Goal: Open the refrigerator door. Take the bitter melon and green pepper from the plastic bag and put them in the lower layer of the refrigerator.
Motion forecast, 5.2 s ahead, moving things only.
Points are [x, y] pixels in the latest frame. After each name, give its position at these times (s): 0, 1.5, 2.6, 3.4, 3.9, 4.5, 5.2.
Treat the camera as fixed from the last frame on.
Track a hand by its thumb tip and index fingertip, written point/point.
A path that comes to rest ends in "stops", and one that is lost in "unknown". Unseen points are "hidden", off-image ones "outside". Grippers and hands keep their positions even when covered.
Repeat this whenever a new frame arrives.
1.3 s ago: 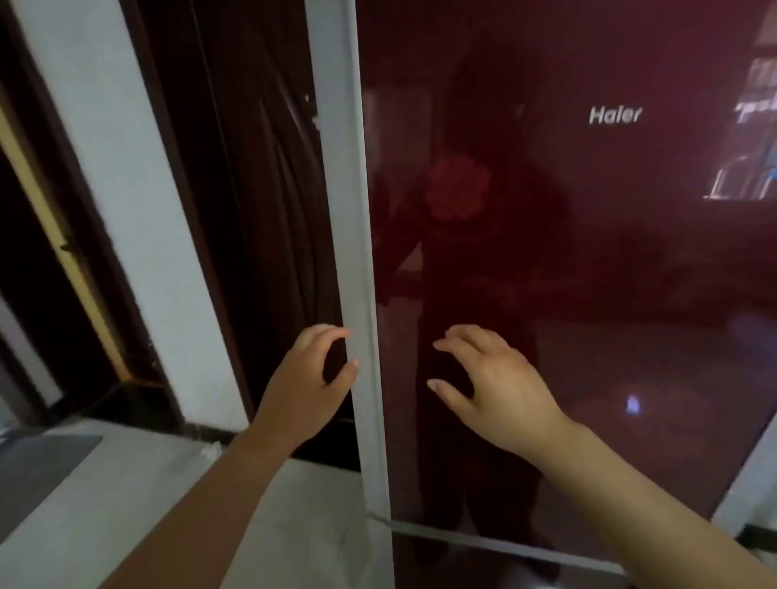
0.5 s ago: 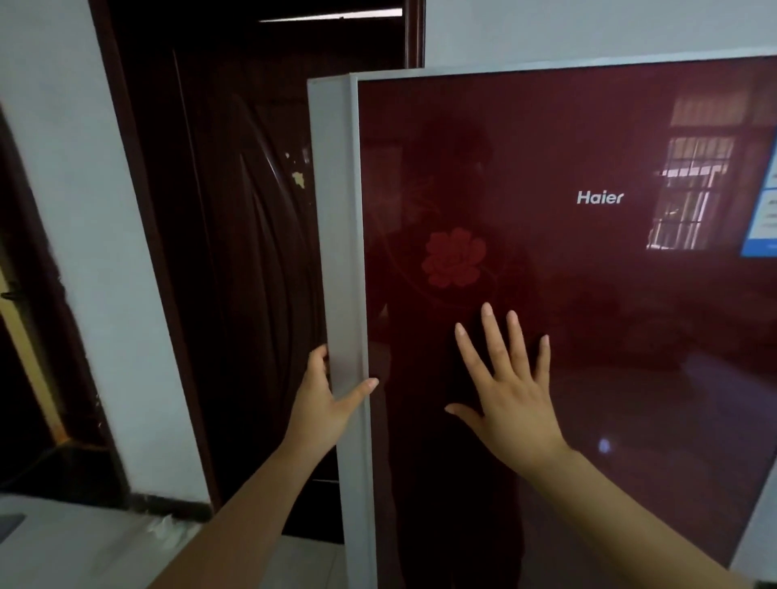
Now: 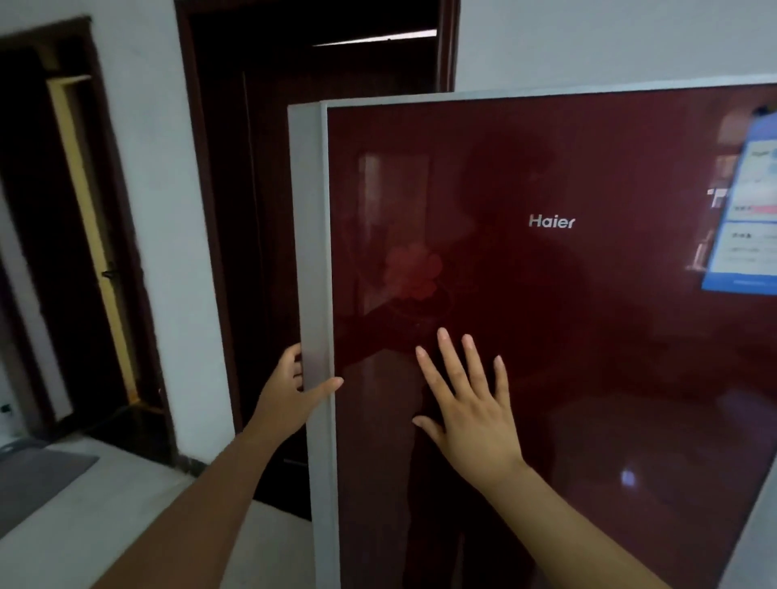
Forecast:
dark red upper refrigerator door: [546, 352] outside outside outside stops

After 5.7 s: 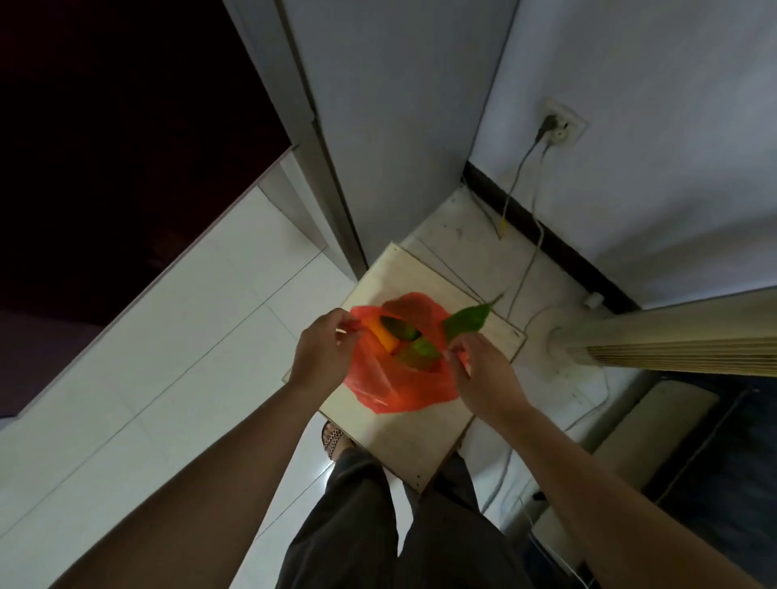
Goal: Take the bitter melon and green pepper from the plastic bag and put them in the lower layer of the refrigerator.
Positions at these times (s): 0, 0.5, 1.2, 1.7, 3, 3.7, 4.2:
green bitter melon: [452, 328] [452, 328] [452, 328] [484, 333] [507, 227] [369, 284] [376, 294]
green bell pepper: [401, 329] [401, 329] [401, 329] [401, 329] [453, 304] [439, 304] [454, 309]
red plastic bag: [403, 358] [410, 344] stops
left hand: [355, 327]/[361, 322] [381, 340]/[376, 321] [390, 356]/[394, 331] [484, 349]/[484, 319] [451, 234]/[443, 194] [379, 303]/[364, 288] [380, 305]/[361, 294]
right hand: [448, 350]/[448, 357] [439, 342]/[450, 319] [482, 355]/[479, 329] [502, 354]/[504, 325] [431, 316]/[451, 265] [433, 326]/[444, 291] [466, 330]/[465, 303]

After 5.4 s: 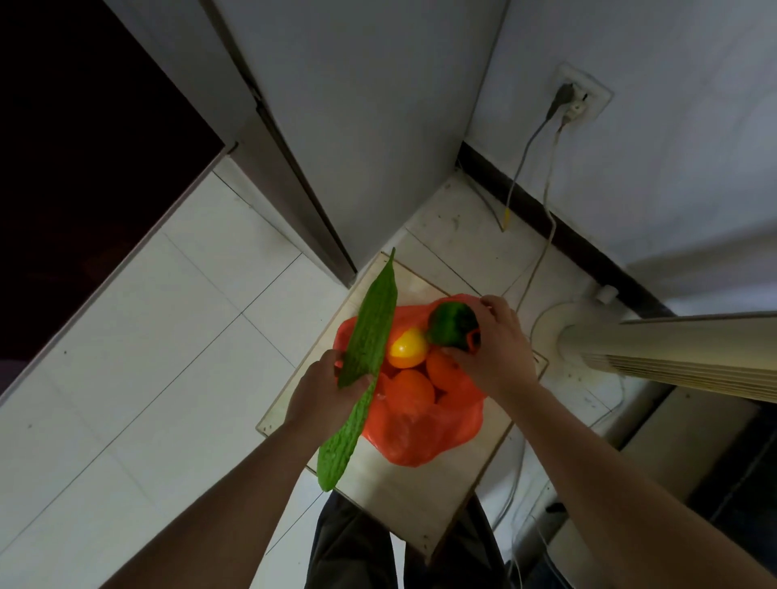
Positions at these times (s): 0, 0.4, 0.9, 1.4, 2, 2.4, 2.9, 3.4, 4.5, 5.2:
green bitter melon: [361, 370] [345, 390] [257, 524] outside outside hidden hidden outside outside outside
green bell pepper: [453, 325] [439, 406] [396, 557] outside outside outside outside outside outside outside
left hand: [372, 371]/[345, 349] [359, 399]/[335, 352] [257, 579]/[247, 478] outside outside unknown
right hand: [447, 346]/[466, 297] [417, 458]/[453, 379] outside/[410, 569] outside outside unknown

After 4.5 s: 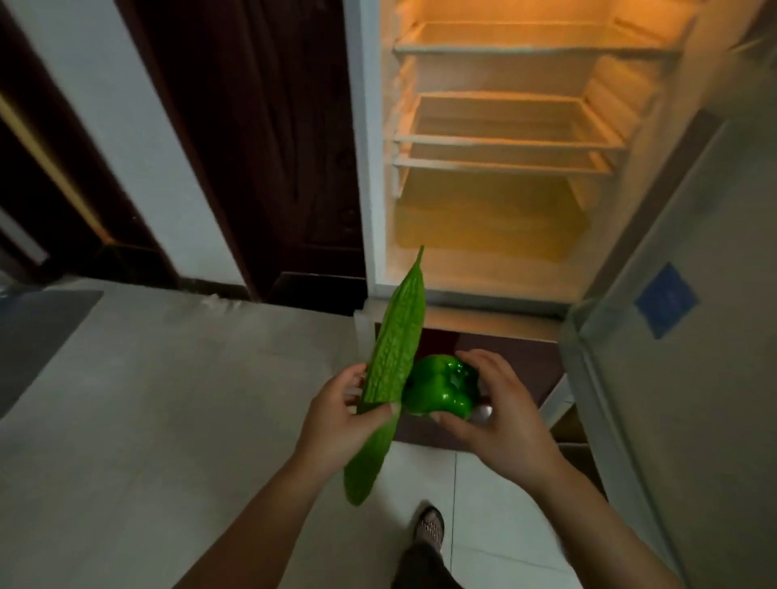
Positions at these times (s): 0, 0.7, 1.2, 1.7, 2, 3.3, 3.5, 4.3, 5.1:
green bitter melon: [388, 376] [436, 207] [430, 214] [422, 221] [421, 225] [411, 237] [424, 213] [478, 236] [455, 257]
green bell pepper: [439, 387] [478, 192] [485, 214] [480, 223] [477, 225] [469, 259] [487, 232] [543, 240] [525, 246]
left hand: [397, 405]/[381, 366] [441, 215]/[429, 192] [433, 226]/[425, 202] [424, 234]/[414, 215] [422, 242]/[412, 220] [422, 229]/[419, 212] [433, 210]/[430, 187] [479, 243]/[481, 228] [442, 263]/[438, 256]
right hand: [434, 415]/[454, 352] [469, 208]/[488, 174] [472, 228]/[496, 201] [467, 237]/[486, 212] [464, 239]/[479, 216] [458, 267]/[482, 244] [477, 242]/[503, 218] [530, 250]/[555, 230] [511, 255]/[536, 234]

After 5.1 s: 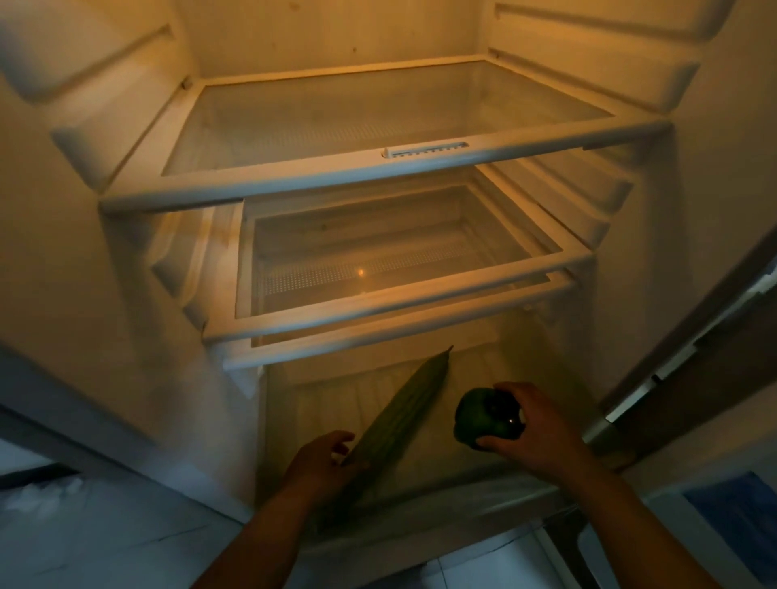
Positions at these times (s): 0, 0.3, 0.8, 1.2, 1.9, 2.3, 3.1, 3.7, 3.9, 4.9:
green bitter melon: [384, 437] [385, 429] [419, 427] [455, 401] [424, 416] [418, 393] [426, 394] stops
green bell pepper: [488, 418] [483, 412] [471, 396] [390, 418] [338, 406] [346, 422] [369, 440] [354, 450] stops
left hand: [368, 460]/[356, 433] [373, 455]/[365, 433] [392, 445]/[387, 408] [391, 445]/[373, 388] [354, 433]/[327, 390] [359, 447]/[334, 406] [351, 482]/[326, 427] [352, 474]/[332, 428] [350, 468]/[336, 425] outside
right hand: [474, 440]/[491, 380] [471, 434]/[487, 376] [460, 420]/[475, 366] [381, 444]/[390, 371] [428, 426]/[418, 398] [418, 397]/[414, 367] [374, 467]/[365, 408] [387, 460]/[386, 399] [399, 472]/[403, 408] outside

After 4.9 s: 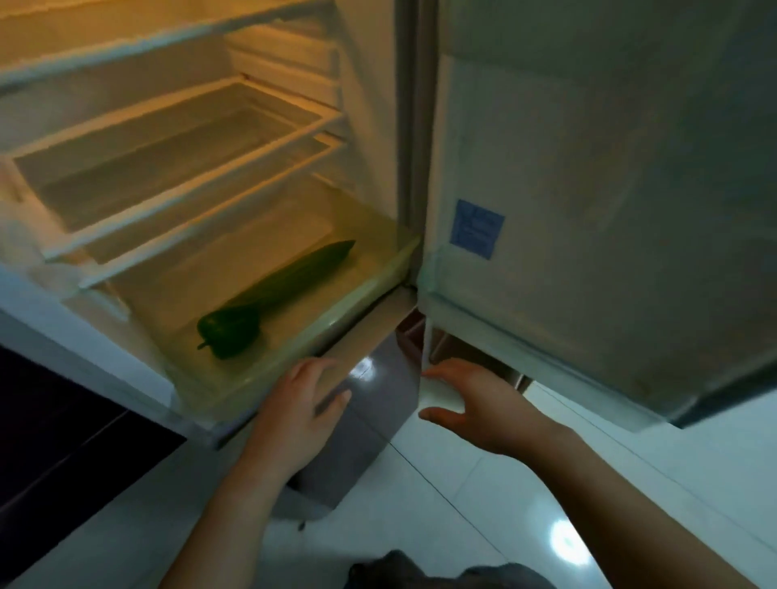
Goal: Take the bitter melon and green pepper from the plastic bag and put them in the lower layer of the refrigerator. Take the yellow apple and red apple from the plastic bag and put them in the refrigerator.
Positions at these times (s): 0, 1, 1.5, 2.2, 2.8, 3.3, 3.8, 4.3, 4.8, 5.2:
yellow apple: hidden hidden [484, 279] [484, 279] [484, 279] [484, 279] [484, 279] [484, 279] [482, 280] [494, 246]
left hand: [349, 389]/[343, 356] outside outside outside/[756, 237] [673, 220]/[646, 216] [581, 204]/[559, 205] [540, 220]/[523, 226] [502, 267]/[485, 281] [493, 291]/[480, 305] [498, 274]/[480, 285]
right hand: [417, 411]/[417, 365] outside outside outside [709, 197]/[680, 191] [609, 187]/[585, 185] [537, 202]/[516, 208] [492, 267]/[468, 276] [495, 278]/[467, 281] [509, 244]/[480, 243]

